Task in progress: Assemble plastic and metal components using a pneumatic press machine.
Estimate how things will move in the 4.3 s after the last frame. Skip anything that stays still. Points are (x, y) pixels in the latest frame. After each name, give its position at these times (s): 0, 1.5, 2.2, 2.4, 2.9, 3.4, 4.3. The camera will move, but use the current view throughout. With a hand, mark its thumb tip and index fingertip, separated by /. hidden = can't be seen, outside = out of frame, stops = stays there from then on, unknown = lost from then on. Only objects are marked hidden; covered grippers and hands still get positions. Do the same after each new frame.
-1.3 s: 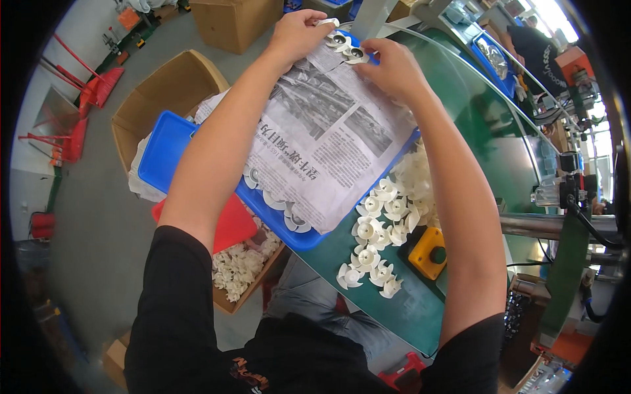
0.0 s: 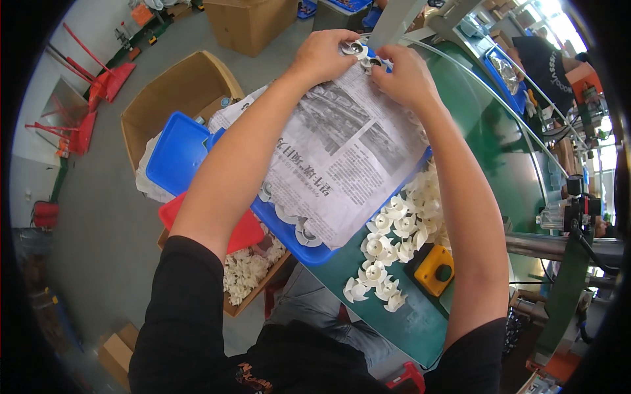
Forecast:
white plastic impeller: hidden (412, 319) (412, 319) (406, 318) (488, 286) stops
left hand: (357, 58)/(355, 38) (423, 282)/(438, 276) (376, 297)/(397, 286) (377, 310)/(401, 299) (478, 293)/(484, 269) (435, 280)/(447, 271) (459, 291)/(467, 283)
right hand: (378, 68)/(381, 56) (457, 330)/(477, 325) (440, 330)/(460, 326) (459, 325)/(477, 322) (456, 325)/(475, 318) (453, 327)/(474, 320) (468, 321)/(471, 323)

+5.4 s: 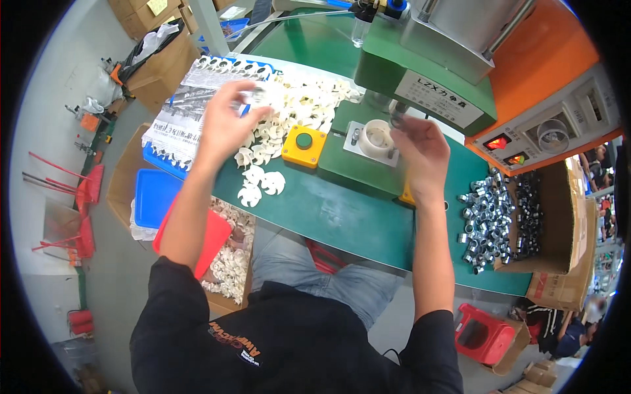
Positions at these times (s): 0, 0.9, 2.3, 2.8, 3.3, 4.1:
white plastic impeller: (256, 98) (196, 74) stops
left hand: (268, 110)/(255, 89) (206, 78)/(194, 71) (383, 150)/(386, 138) (379, 154)/(383, 134) (376, 144)/(377, 139) (316, 148)/(312, 130)
right hand: (395, 132)/(402, 117) (402, 140)/(416, 126) (421, 213)/(436, 195) (417, 216)/(431, 199) unknown

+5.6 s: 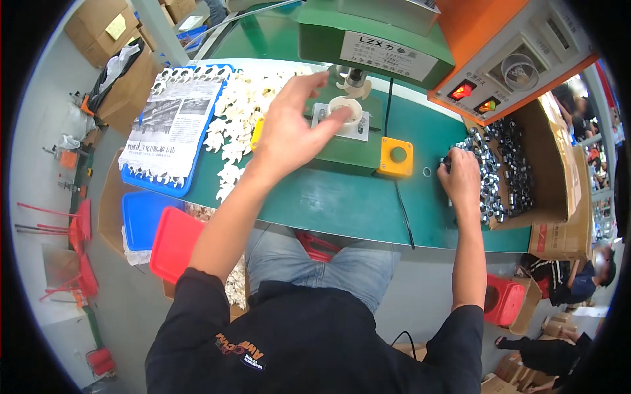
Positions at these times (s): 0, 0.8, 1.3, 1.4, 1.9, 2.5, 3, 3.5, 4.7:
white plastic impeller: (354, 88) (180, 116) (166, 91) stops
white plastic impeller: (226, 193) (226, 193) (226, 193) (226, 193) (226, 193) (342, 106) (345, 110) (345, 106) (350, 108)
small metal ring: (355, 82) (179, 116) (166, 90) stops
small metal ring: (446, 163) (356, 81) (365, 82) (363, 84) (352, 79) stops
left hand: (346, 114)/(325, 83) (190, 125)/(174, 115) (177, 91)/(165, 86) (174, 92)/(163, 86) (235, 210)/(225, 185) (335, 93)/(327, 96) (345, 94)/(334, 89) (360, 106)/(344, 93) (346, 119)/(343, 110)
right hand: (447, 163)/(454, 159) (353, 91)/(369, 88) (365, 99)/(396, 76) (364, 100)/(393, 77) (370, 98)/(396, 70) (392, 169)/(402, 154) (389, 170)/(399, 156) (388, 173)/(399, 157) (385, 178)/(398, 157)

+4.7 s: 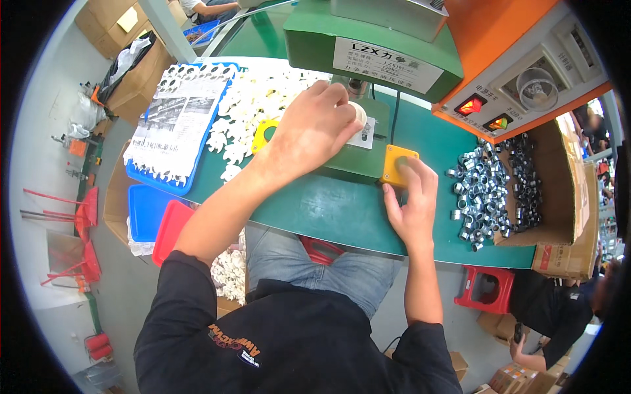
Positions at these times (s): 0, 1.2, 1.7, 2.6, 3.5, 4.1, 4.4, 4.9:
white plastic impeller: (357, 115) (348, 117) (348, 117) (195, 110) hidden hidden hidden hidden
white plastic impeller: (231, 173) (231, 173) (231, 173) (231, 173) (233, 174) (219, 163) (347, 115) (354, 117)
small metal ring: (356, 87) (356, 87) (356, 87) (192, 109) hidden hidden hidden hidden
small metal ring: hidden hidden (444, 177) (363, 89) (357, 87) stops
left hand: (351, 126)/(349, 118) (278, 139)/(277, 121) (327, 129)/(318, 104) (200, 121)/(188, 106) (237, 169)/(228, 157) (218, 176)/(210, 162) (352, 126)/(348, 104) (356, 120)/(349, 111)
right hand: (390, 188)/(404, 168) (436, 189)/(448, 164) (437, 179)/(445, 172) (358, 100)/(386, 86) (397, 164)/(407, 144) (415, 202)/(426, 184) (405, 207)/(417, 187) (399, 204)/(410, 183)

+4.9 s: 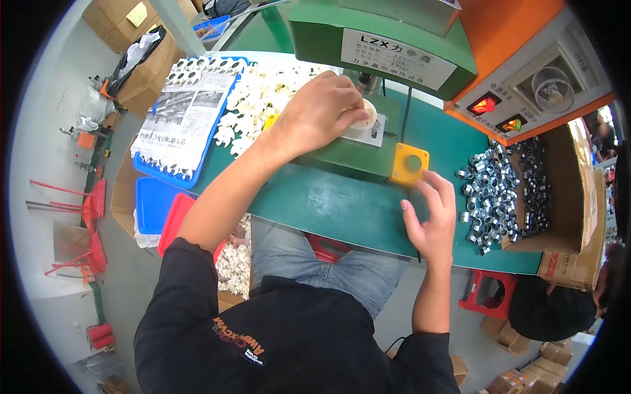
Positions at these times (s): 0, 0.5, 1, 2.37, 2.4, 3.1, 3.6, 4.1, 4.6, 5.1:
white plastic impeller: (363, 113) (358, 113) (358, 113) (358, 99) (356, 98) (199, 84) (192, 80) stops
white plastic impeller: (252, 174) (252, 174) (252, 174) (252, 174) (252, 174) (252, 174) (252, 174) (253, 177) (357, 105) (359, 111)
small metal ring: (366, 82) (366, 82) (366, 82) (358, 95) (354, 95) (200, 81) (195, 80) (189, 79) stops
small metal ring: hidden hidden hidden (413, 135) (405, 129) (357, 83) stops
left hand: (365, 117)/(359, 108) (346, 104)/(342, 100) (288, 152)/(291, 129) (373, 108)/(354, 83) (369, 110)/(351, 86) (211, 88)/(200, 79) (214, 82)/(201, 70) (253, 192)/(254, 170) (364, 119)/(354, 95) (366, 131)/(350, 100)
right hand: (407, 204)/(418, 183) (407, 197)/(420, 172) (403, 183)/(418, 164) (408, 136)/(421, 125) (400, 130)/(414, 119) (367, 100)/(382, 98) (392, 145)/(404, 117) (406, 177)/(418, 157) (399, 179)/(414, 158) (397, 184)/(413, 158)

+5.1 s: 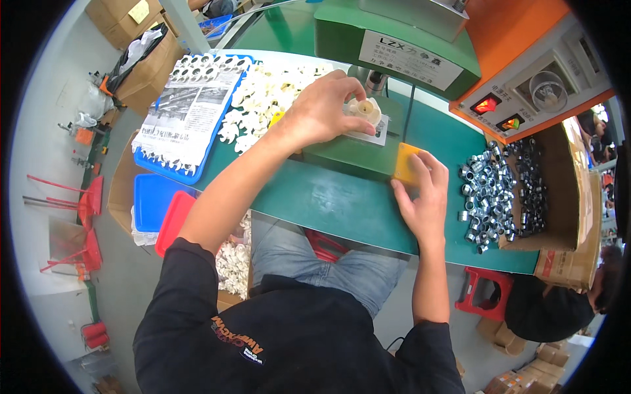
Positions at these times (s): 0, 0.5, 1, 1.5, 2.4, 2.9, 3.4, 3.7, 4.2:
white plastic impeller: (365, 110) (363, 114) (363, 114) (363, 114) (360, 95) (217, 77) (220, 81) hidden hidden
small metal ring: (376, 80) (376, 80) (376, 80) (370, 85) (360, 93) (214, 76) (218, 80) hidden hidden
small metal ring: hidden hidden hidden hidden (452, 161) (439, 146) (442, 128) (379, 87) (381, 85)
left hand: (371, 131)/(355, 100) (339, 123)/(327, 97) (302, 159)/(295, 123) (291, 134)/(288, 113) (371, 111)/(354, 81) (232, 82)/(217, 67) (235, 84)/(227, 68) (253, 94)/(257, 78) (244, 89)/(241, 80)
right hand: (399, 182)/(415, 158) (399, 185)/(417, 159) (404, 183)/(416, 163) (465, 168)/(471, 166) (450, 162)/(455, 157) (437, 148)/(441, 138) (438, 133)/(440, 122) (369, 97)/(386, 81) (379, 96)/(401, 79)

